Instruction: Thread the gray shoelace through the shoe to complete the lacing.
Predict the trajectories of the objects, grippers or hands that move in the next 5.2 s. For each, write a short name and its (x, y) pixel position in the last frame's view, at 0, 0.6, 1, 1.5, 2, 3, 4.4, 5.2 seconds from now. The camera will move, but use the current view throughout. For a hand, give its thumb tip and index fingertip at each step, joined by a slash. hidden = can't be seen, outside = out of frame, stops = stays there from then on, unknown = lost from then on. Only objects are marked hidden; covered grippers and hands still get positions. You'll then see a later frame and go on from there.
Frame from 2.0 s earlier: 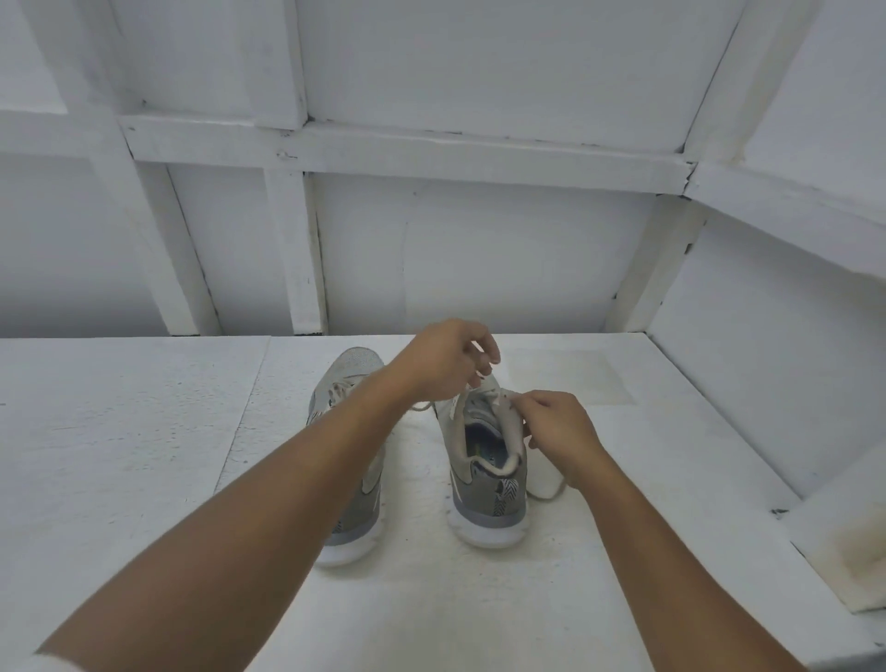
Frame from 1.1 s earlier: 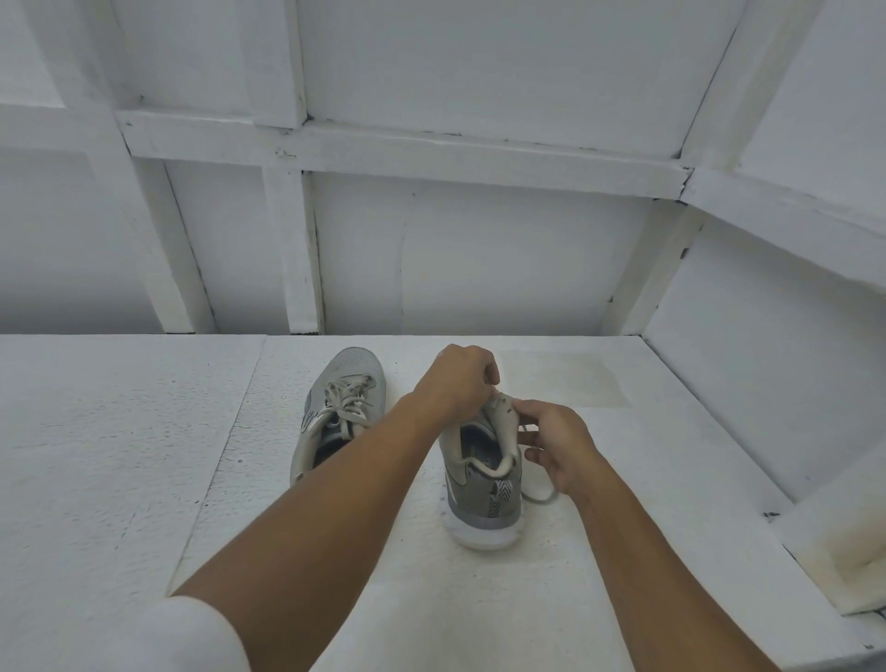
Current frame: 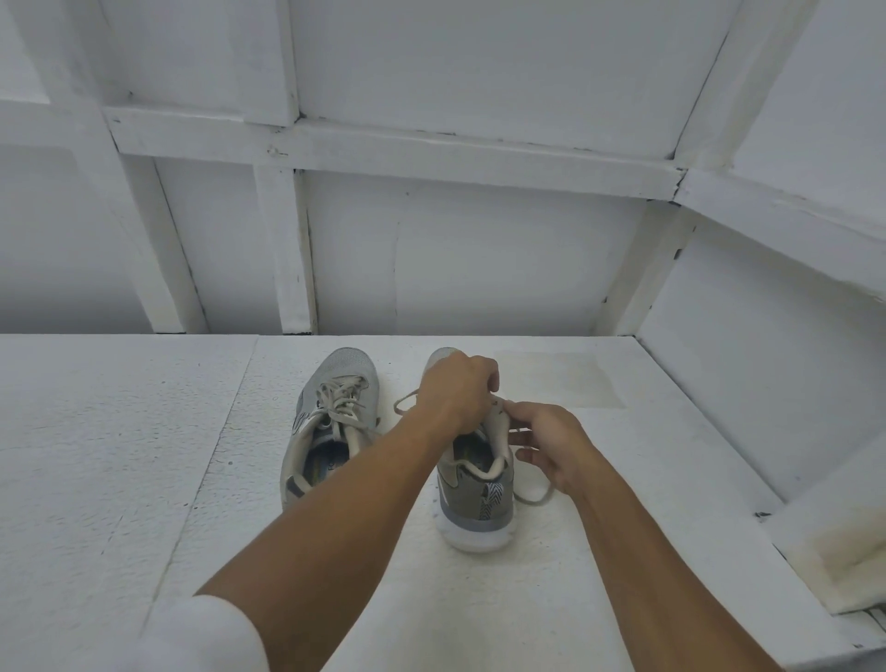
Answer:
gray shoelace: (493, 399) (493, 397) (499, 402) (502, 394) (497, 398) (520, 420) (517, 380) (451, 389)
left hand: (484, 388)/(492, 382) (485, 390)/(493, 386) (507, 395)/(484, 380) (454, 411)/(440, 402) (451, 407)/(438, 408) (503, 395)/(506, 384) (521, 367)/(522, 341) (444, 385)/(445, 393)
right hand: (507, 403)/(492, 415) (505, 400)/(491, 417) (519, 406)/(496, 406) (558, 349)/(543, 355) (496, 395)/(491, 399) (535, 406)/(524, 396) (549, 316)/(530, 319) (461, 383)/(456, 387)

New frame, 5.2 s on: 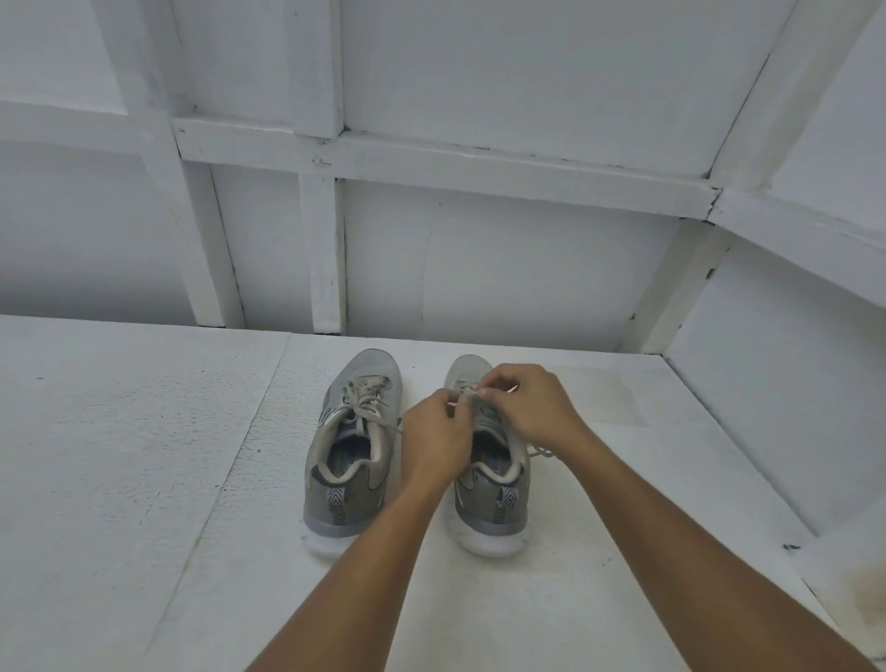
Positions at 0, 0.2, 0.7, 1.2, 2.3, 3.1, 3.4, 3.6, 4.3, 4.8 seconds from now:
gray shoelace: (472, 394) (469, 396) (461, 398) (458, 399) (469, 395) (494, 401) (490, 400) (492, 400) (509, 407) (520, 414)
left hand: (465, 390)/(466, 397) (445, 407)/(462, 417) (441, 414)/(462, 417) (443, 413)/(466, 413) (359, 295)/(378, 296) (448, 398)/(453, 414) (440, 380)/(444, 396) (431, 370)/(437, 383) (487, 393)/(504, 395) (511, 402)/(515, 401)
right hand: (482, 388)/(477, 392) (477, 394)/(469, 395) (472, 398)/(463, 391) (473, 400)/(458, 395) (500, 426)/(526, 386) (539, 432)/(534, 442) (551, 452)/(552, 449) (522, 404)/(522, 414) (530, 408)/(534, 439) (534, 420)/(523, 435)

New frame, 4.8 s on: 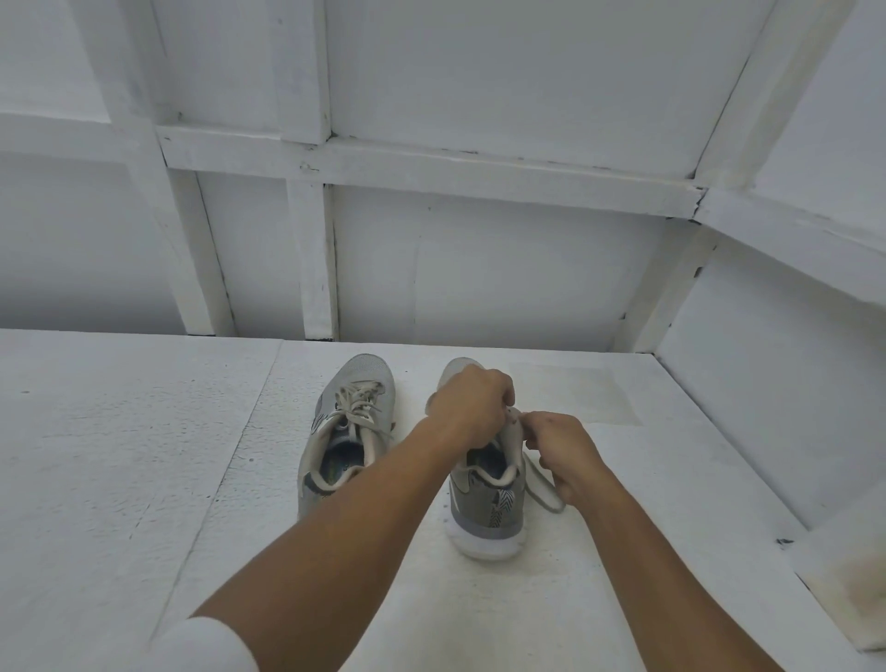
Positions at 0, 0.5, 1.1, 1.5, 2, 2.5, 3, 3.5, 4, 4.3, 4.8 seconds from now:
gray shoelace: (514, 416) (536, 474) (538, 475) (539, 475) (516, 415) (523, 414) (534, 427) (533, 400) (488, 401) (469, 396) (462, 399)
left hand: (504, 404)/(508, 403) (501, 404)/(510, 398) (500, 415)/(508, 409) (494, 406)/(502, 402) (469, 415)/(483, 381) (482, 407)/(488, 372) (530, 392)/(535, 363) (543, 383)/(543, 359) (462, 403)/(449, 409) (458, 400)/(457, 414) (442, 408)/(455, 416)
right hand: (527, 422)/(516, 436) (518, 417)/(506, 430) (519, 409)/(508, 425) (523, 413)/(508, 425) (565, 389)/(554, 394) (604, 344)/(611, 349) (555, 417)/(547, 417) (540, 374)/(525, 368) (491, 378)/(483, 377) (481, 389)/(477, 399) (466, 406)/(464, 404)

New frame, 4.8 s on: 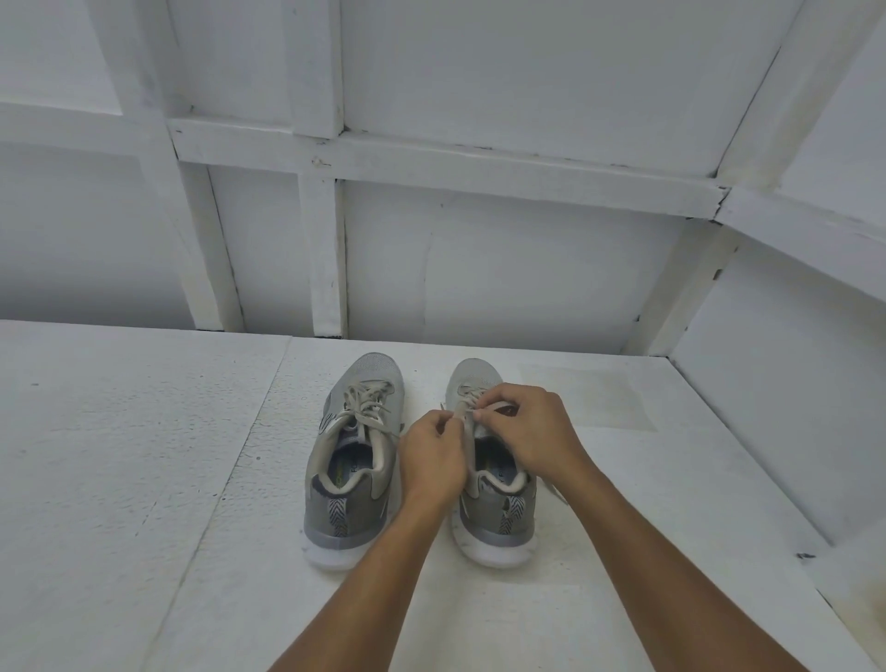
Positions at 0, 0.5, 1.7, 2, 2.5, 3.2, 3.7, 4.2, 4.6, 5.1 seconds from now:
gray shoelace: (473, 402) (470, 403) (480, 405) (483, 405) (490, 408) (481, 395) (487, 401) (485, 399) (495, 399) (502, 403)
left hand: (454, 410)/(466, 418) (450, 415)/(464, 418) (418, 388)/(432, 393) (357, 311)/(376, 316) (434, 400)/(427, 423) (515, 361)/(518, 318) (470, 365)/(479, 382) (486, 389)/(483, 389) (490, 389)/(486, 395) (494, 390)/(490, 398)
right hand: (478, 408)/(475, 407) (480, 409)/(475, 415) (485, 414)/(486, 383) (561, 428)/(547, 414) (541, 427)/(538, 436) (490, 375)/(480, 380) (501, 377)/(496, 386) (494, 397)/(481, 399) (490, 397)/(503, 393) (528, 373)/(529, 392)

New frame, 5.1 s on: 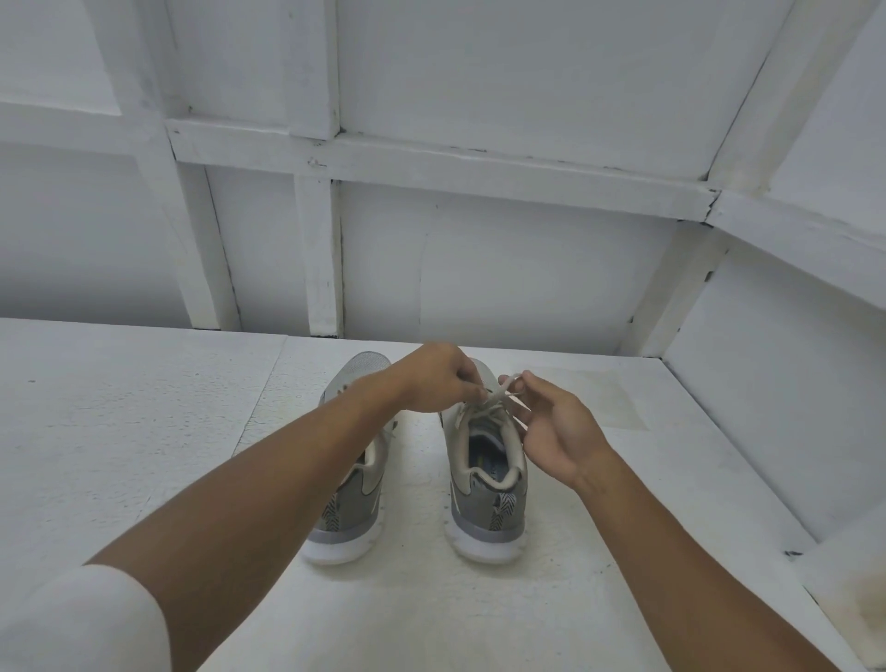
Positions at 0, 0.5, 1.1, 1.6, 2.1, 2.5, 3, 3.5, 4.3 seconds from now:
gray shoelace: (493, 400) (486, 409) (488, 405) (485, 408) (486, 406) (473, 400) (488, 402) stops
left hand: (486, 388)/(481, 396) (452, 404)/(440, 411) (473, 372)/(443, 401) (452, 393)/(453, 398) (448, 404)/(448, 411) (455, 380)/(457, 394) (482, 384)/(490, 380) (484, 394)/(477, 400) (482, 398)/(483, 399)
right hand: (519, 371)/(519, 389) (547, 409)/(551, 423) (499, 421)/(506, 417) (533, 416)/(523, 422) (519, 410)/(515, 407) (482, 386)/(474, 388) (494, 378)/(479, 394) (495, 383)/(484, 393) (492, 413)/(485, 416)

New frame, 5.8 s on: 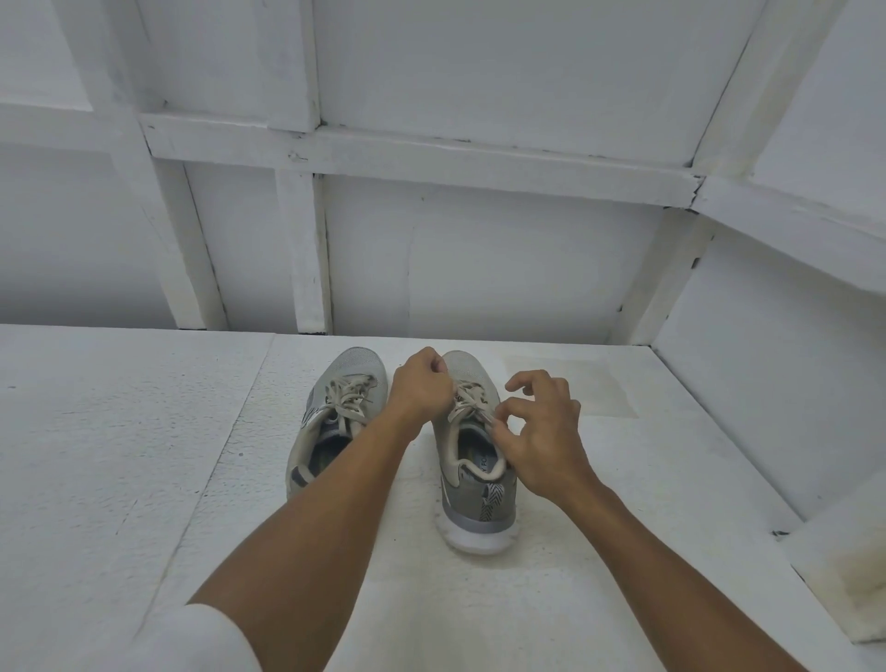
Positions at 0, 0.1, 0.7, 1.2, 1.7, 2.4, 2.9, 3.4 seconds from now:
gray sneaker with white sole: (475, 450) (475, 450) (475, 450) (467, 445) (417, 439) (344, 448) outside outside
gray sneaker with white sole: (334, 439) (334, 439) (334, 439) (333, 446) (327, 444) (221, 493) hidden outside
left hand: (434, 384)/(443, 378) (436, 384)/(442, 378) (447, 375)/(442, 373) (378, 506)/(345, 466) (370, 490)/(345, 467) (295, 517)/(270, 509) outside outside
right hand: (492, 419)/(494, 427) (494, 418)/(494, 424) (484, 410)/(498, 402) (441, 492)/(461, 464) (378, 482)/(401, 469) (313, 534)/(324, 517) outside outside

